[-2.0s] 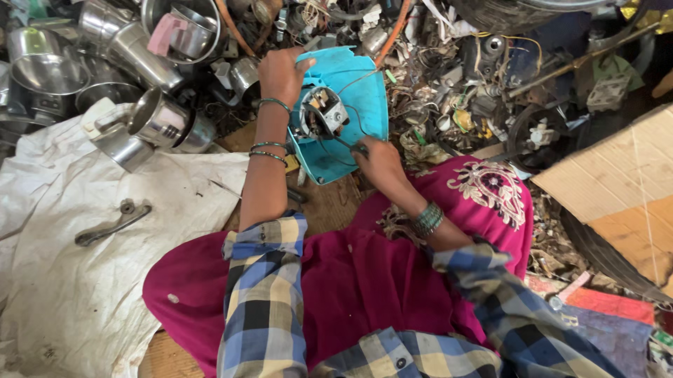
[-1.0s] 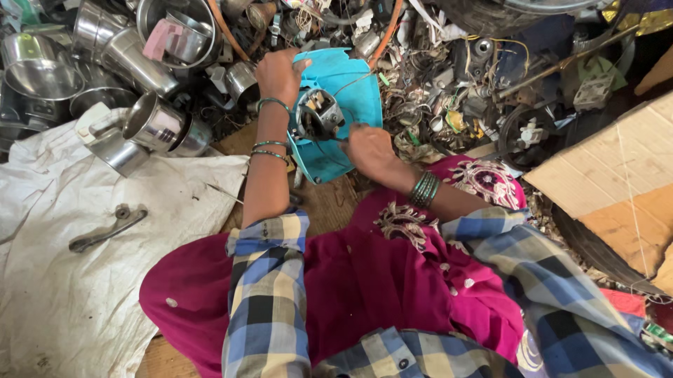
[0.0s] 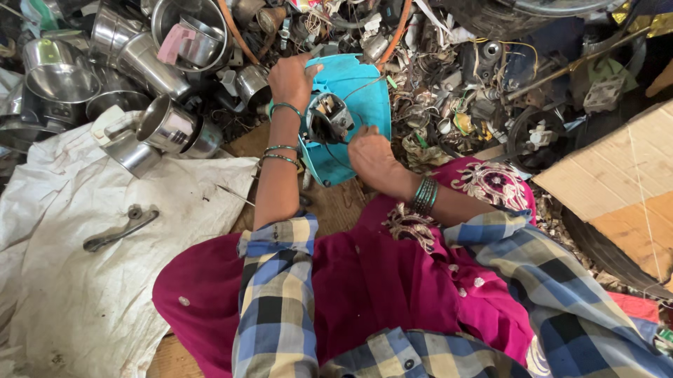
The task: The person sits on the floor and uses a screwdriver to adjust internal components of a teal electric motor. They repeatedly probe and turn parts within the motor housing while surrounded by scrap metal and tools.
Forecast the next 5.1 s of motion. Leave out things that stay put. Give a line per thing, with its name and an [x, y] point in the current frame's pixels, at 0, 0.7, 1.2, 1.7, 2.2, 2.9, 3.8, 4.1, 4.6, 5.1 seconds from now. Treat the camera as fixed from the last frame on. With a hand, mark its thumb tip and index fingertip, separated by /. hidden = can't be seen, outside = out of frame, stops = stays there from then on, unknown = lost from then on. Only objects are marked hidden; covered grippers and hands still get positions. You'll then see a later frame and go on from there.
teal plastic motor housing: [343, 118] [343, 116] [341, 116] [340, 117] [339, 117] [339, 116] [338, 116] [338, 115] [338, 116] [328, 115]
black-handled screwdriver: [349, 144] [349, 143] [350, 144] [352, 144] [346, 139] [352, 147] [347, 143] [352, 146] [359, 145] [396, 139]
left hand: [320, 69]/[311, 61] [321, 66]/[311, 59] [319, 67]/[307, 62] [318, 68]/[308, 60] [320, 68]/[309, 58] [317, 68]/[307, 62] [316, 66]/[307, 60] [316, 64]/[306, 55] [315, 66]/[304, 61] [298, 66]/[283, 55]
right hand: [363, 151]/[366, 144] [362, 154]/[363, 148] [354, 150]/[367, 143] [367, 146]/[366, 138] [357, 146]/[350, 136] [355, 158]/[364, 143] [363, 152]/[357, 143] [353, 147]/[366, 148] [364, 152]/[369, 142] [396, 142]/[399, 137]

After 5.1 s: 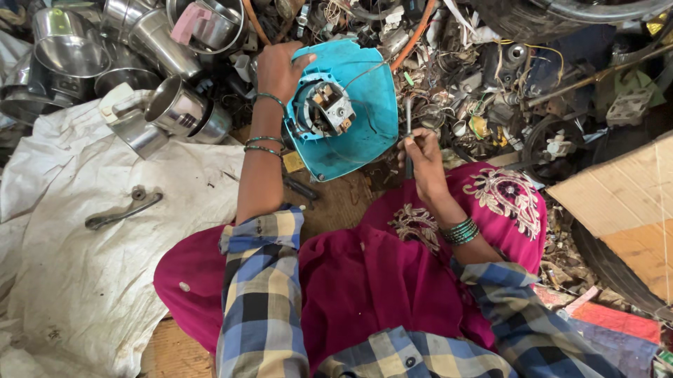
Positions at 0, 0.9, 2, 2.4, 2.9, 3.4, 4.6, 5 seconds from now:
black-handled screwdriver: [408, 138] [375, 145] [377, 138] [375, 141] [374, 136] [372, 135] [367, 128] [366, 129]
left hand: [314, 55]/[300, 43] [318, 58]/[306, 53] [317, 60]/[303, 60] [321, 58]/[307, 52] [325, 62]/[316, 51] [324, 60]/[314, 49] [325, 61]/[314, 55] [330, 61]/[317, 59]
right hand: [408, 140]/[411, 135] [377, 151]/[377, 139] [382, 146]/[381, 134] [380, 147]/[379, 136] [383, 133]/[378, 139] [374, 138]/[376, 130] [367, 128]/[386, 132] [373, 137]/[382, 139]

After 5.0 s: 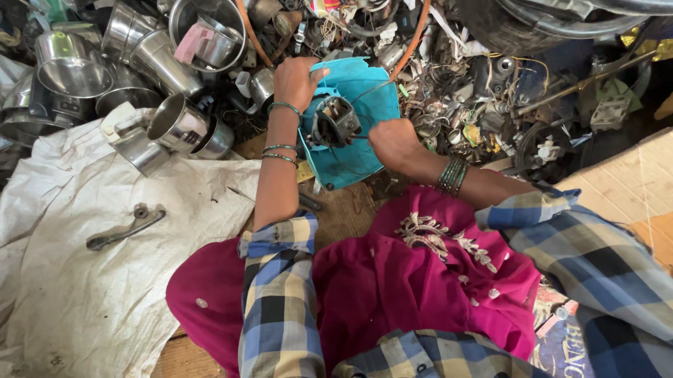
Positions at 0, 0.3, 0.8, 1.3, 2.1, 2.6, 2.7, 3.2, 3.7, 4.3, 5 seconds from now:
black-handled screwdriver: [366, 136] [359, 133] [365, 136] [361, 135] [363, 136] [368, 137] [367, 136] [368, 142] [354, 138] stops
right hand: [373, 145]/[383, 146] [377, 147]/[378, 141] [378, 137]/[382, 140] [375, 144]/[382, 142] [384, 148]/[382, 141] [370, 143]/[375, 142] [368, 139]/[371, 145] [377, 151]/[375, 144] [356, 146]/[364, 151] [365, 157]/[367, 149] [367, 160]/[368, 154]

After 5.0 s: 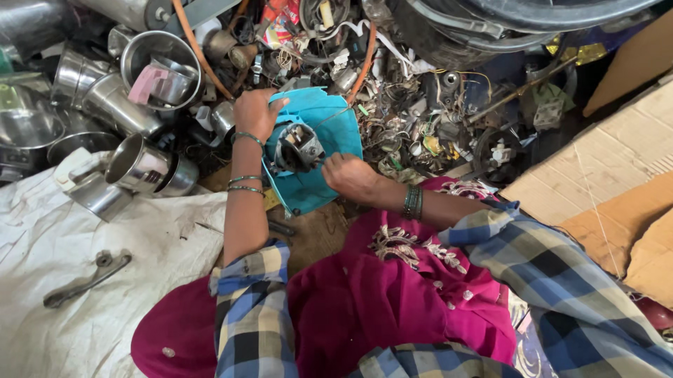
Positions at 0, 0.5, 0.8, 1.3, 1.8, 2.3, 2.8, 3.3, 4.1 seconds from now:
teal plastic motor housing: [309, 148] [311, 146] [313, 145] [314, 146] [318, 153] [317, 160] stops
black-handled screwdriver: [322, 162] [335, 162] [328, 163] [348, 165] [356, 173] [336, 170] [336, 173] [336, 174] [335, 181]
left hand: [291, 99]/[275, 93] [291, 99]/[280, 96] [291, 99]/[280, 95] [294, 100]/[282, 95] [299, 110]/[290, 102] [315, 124]/[309, 117] [314, 128]/[310, 119] [311, 130]/[310, 120] [304, 138]/[314, 123]
right hand: [338, 178]/[338, 172] [336, 167]/[346, 167] [343, 171]/[343, 166] [351, 174]/[355, 162] [359, 178]/[359, 167] [337, 178]/[335, 162] [338, 183]/[338, 166] [339, 183]/[338, 168] [339, 176]/[327, 183]

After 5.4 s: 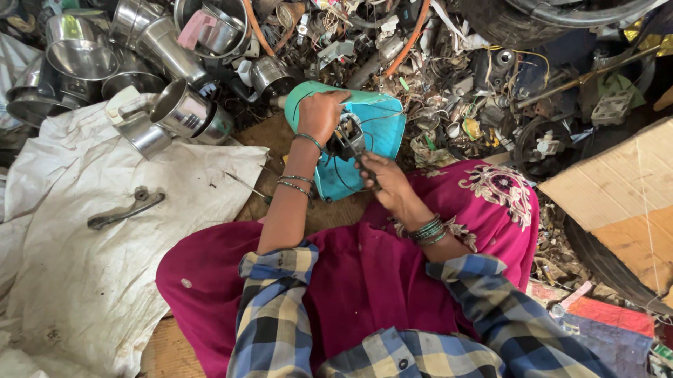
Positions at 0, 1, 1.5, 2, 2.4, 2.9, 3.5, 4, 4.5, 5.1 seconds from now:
teal plastic motor housing: [348, 133] [352, 138] [349, 149] [347, 147] [347, 149] [341, 130] [366, 140] [374, 151] stops
black-handled screwdriver: [360, 158] [403, 149] [411, 147] [408, 151] [407, 151] [407, 146] [415, 187] [432, 200] [382, 190] [381, 190]
left hand: [337, 104]/[349, 93] [333, 131]/[345, 112] [337, 189]/[281, 165] [335, 199]/[318, 202] [305, 188]/[297, 186] [291, 133]/[280, 131] [315, 120]/[311, 105] [333, 118]/[330, 109] [339, 120]/[338, 113] [341, 124]/[340, 116]
right hand: [362, 156]/[356, 152] [402, 156]/[403, 147] [405, 157]/[415, 153] [393, 158]/[404, 158] [392, 169]/[399, 169] [393, 159]/[401, 167] [412, 201]/[419, 193] [431, 210]/[429, 190] [387, 195]/[386, 183] [386, 195]/[383, 183]

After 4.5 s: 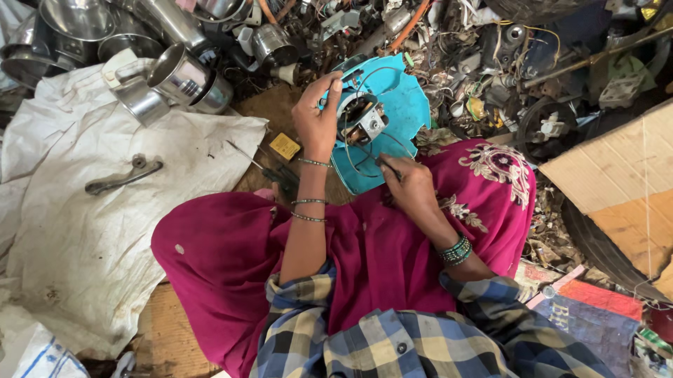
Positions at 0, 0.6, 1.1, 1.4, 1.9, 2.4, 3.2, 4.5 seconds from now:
black-handled screwdriver: [379, 162] [377, 161] [380, 162] [382, 166] [381, 165] [380, 165] [379, 158] [379, 143]
left hand: [338, 83]/[337, 76] [340, 87]/[340, 79] [344, 90]/[343, 82] [344, 90]/[344, 82] [346, 92]/[344, 83] [347, 93]/[346, 83] [353, 96]/[351, 87] [346, 82]/[342, 74]
right hand: [383, 167]/[383, 154] [382, 167]/[379, 154] [386, 163]/[379, 156] [392, 171]/[384, 163] [388, 170]/[385, 159] [386, 169]/[382, 159] [384, 160]/[382, 165] [376, 146]/[398, 148]

